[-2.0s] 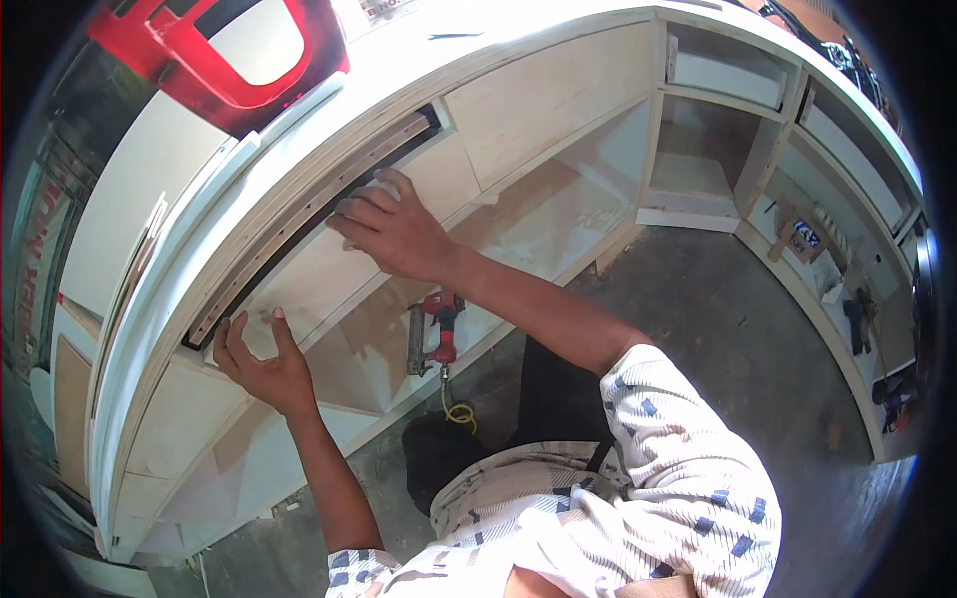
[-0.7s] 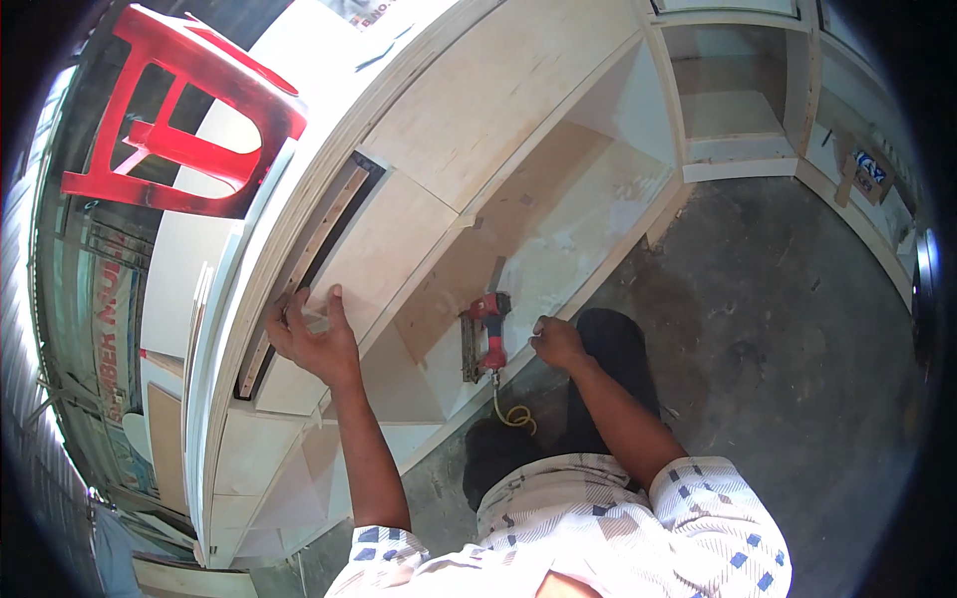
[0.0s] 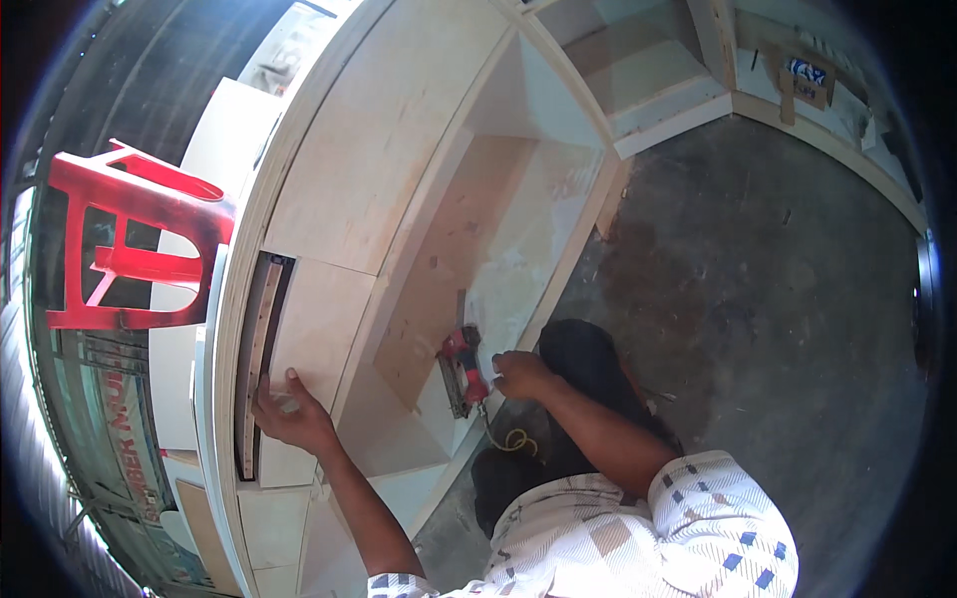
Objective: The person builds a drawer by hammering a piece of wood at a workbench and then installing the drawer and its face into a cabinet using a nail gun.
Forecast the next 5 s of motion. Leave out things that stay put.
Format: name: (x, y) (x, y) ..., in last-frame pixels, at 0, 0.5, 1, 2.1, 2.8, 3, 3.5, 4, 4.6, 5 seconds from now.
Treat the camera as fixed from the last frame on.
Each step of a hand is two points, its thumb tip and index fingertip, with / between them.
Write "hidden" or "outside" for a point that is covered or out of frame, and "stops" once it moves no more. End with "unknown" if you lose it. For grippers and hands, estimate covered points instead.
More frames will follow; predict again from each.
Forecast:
plywood drawer face panel: (311, 366) (306, 371) (302, 377) (308, 364) (290, 372) (234, 371) (240, 447) (297, 421) (313, 396) (316, 393)
left hand: (287, 371)/(264, 379) (285, 370)/(263, 377) (283, 375)/(260, 379) (295, 370)/(268, 374) (279, 384)/(258, 387) (214, 436)/(199, 436) (261, 475)/(266, 450) (308, 450)/(332, 442) (314, 441)/(344, 449) (314, 440)/(341, 451)
right hand: (496, 380)/(498, 367) (494, 379)/(497, 367) (493, 377)/(496, 365) (503, 360)/(511, 355) (509, 362)/(516, 354) (471, 387)/(475, 375) (275, 426)/(244, 396) (286, 404)/(263, 397) (299, 381)/(273, 381) (299, 379)/(279, 380)

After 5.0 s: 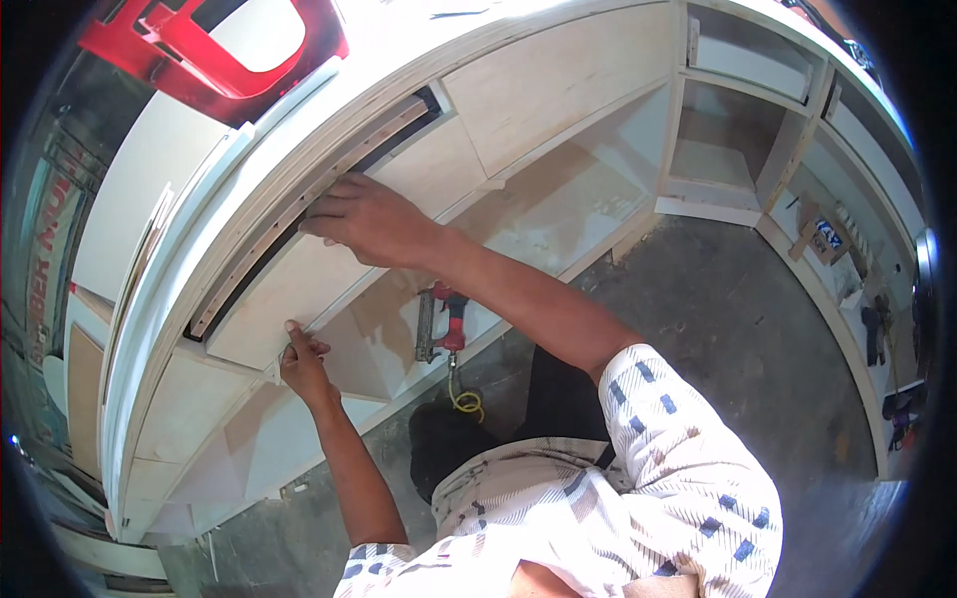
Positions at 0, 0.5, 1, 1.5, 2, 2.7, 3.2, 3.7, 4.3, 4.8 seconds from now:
plywood drawer face panel: (332, 262) (349, 233) stops
small wooden shim: (495, 184) (495, 184) (492, 188) (511, 171) (519, 161) (521, 161) hidden hidden hidden hidden
left hand: (290, 318)/(313, 342) (292, 282)/(269, 291) (326, 240)/(291, 223) (335, 234)/(295, 221) (328, 237)/(294, 227) stops
right hand: (337, 235)/(312, 225) (399, 236)/(405, 213) (485, 185)/(488, 194) (496, 166)/(491, 188) (509, 153)/(507, 174) (506, 152)/(505, 174) (503, 155)/(504, 178) (474, 174)/(487, 187) (473, 175)/(491, 184) (451, 196)/(472, 202)

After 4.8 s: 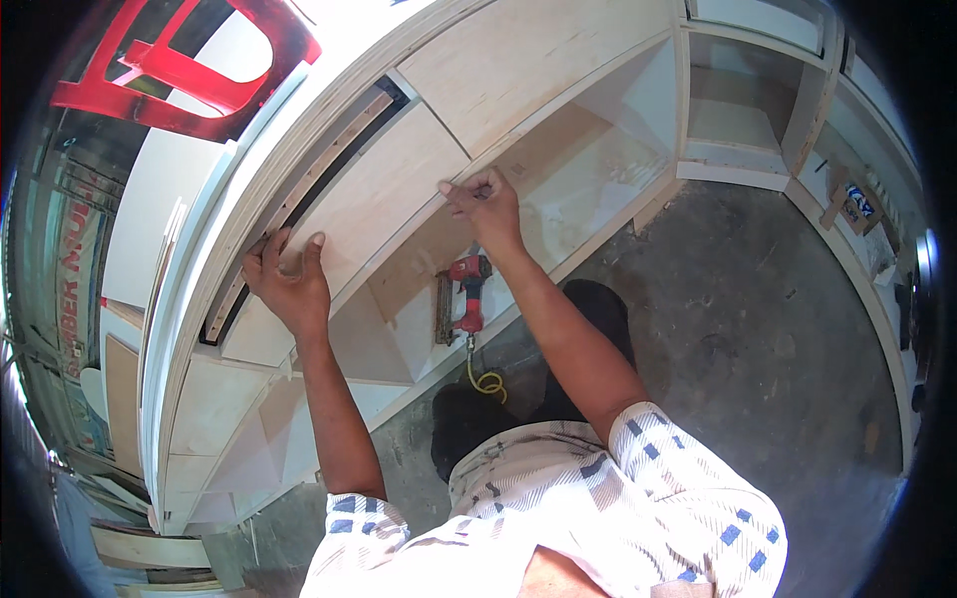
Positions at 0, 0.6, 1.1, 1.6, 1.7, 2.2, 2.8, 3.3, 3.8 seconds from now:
plywood drawer face panel: (338, 224) (343, 250) (348, 236) (355, 240) (340, 252) (337, 237) (340, 230) (323, 231) (316, 234)
left hand: (319, 235)/(290, 229) (330, 231)/(298, 225) (330, 223)/(297, 219) (334, 223)/(298, 219) (322, 233)/(290, 228) (321, 230)/(292, 222) (308, 236)/(272, 232) (299, 239)/(239, 236) (293, 245)/(236, 240)
right hand: (442, 180)/(467, 183) (458, 177)/(473, 179) (465, 160)/(483, 164) (487, 169)/(487, 161) (462, 175)/(469, 173) (446, 215)/(461, 212) (472, 322)/(480, 319) (470, 343)/(468, 330) (448, 356)/(453, 348)

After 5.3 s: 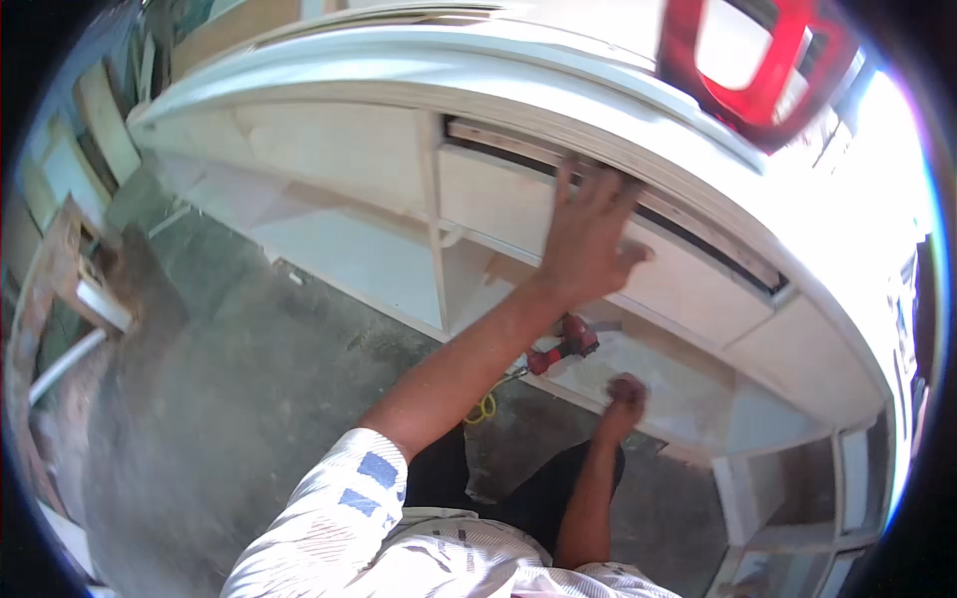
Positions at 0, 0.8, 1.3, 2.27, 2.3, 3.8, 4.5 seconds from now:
plywood drawer face panel: (616, 251) (590, 244) (593, 231) (649, 259) (638, 259) (637, 255) (636, 250)
red pneumatic nail gun: (559, 344) (559, 344) (559, 344) (588, 351) (563, 351) (655, 391) (647, 365)
left hand: (649, 254)/(642, 180) (655, 250)/(646, 171) (659, 245)/(649, 168) (649, 256)/(650, 192) (646, 260)/(647, 197) (632, 241)/(631, 170) (638, 244)/(634, 177)
right hand: (624, 379)/(622, 377) (747, 323)/(760, 321) (759, 326)/(762, 323) (557, 363)/(568, 369) (555, 360)/(568, 371) (603, 391)/(627, 385) (598, 364)/(627, 355)

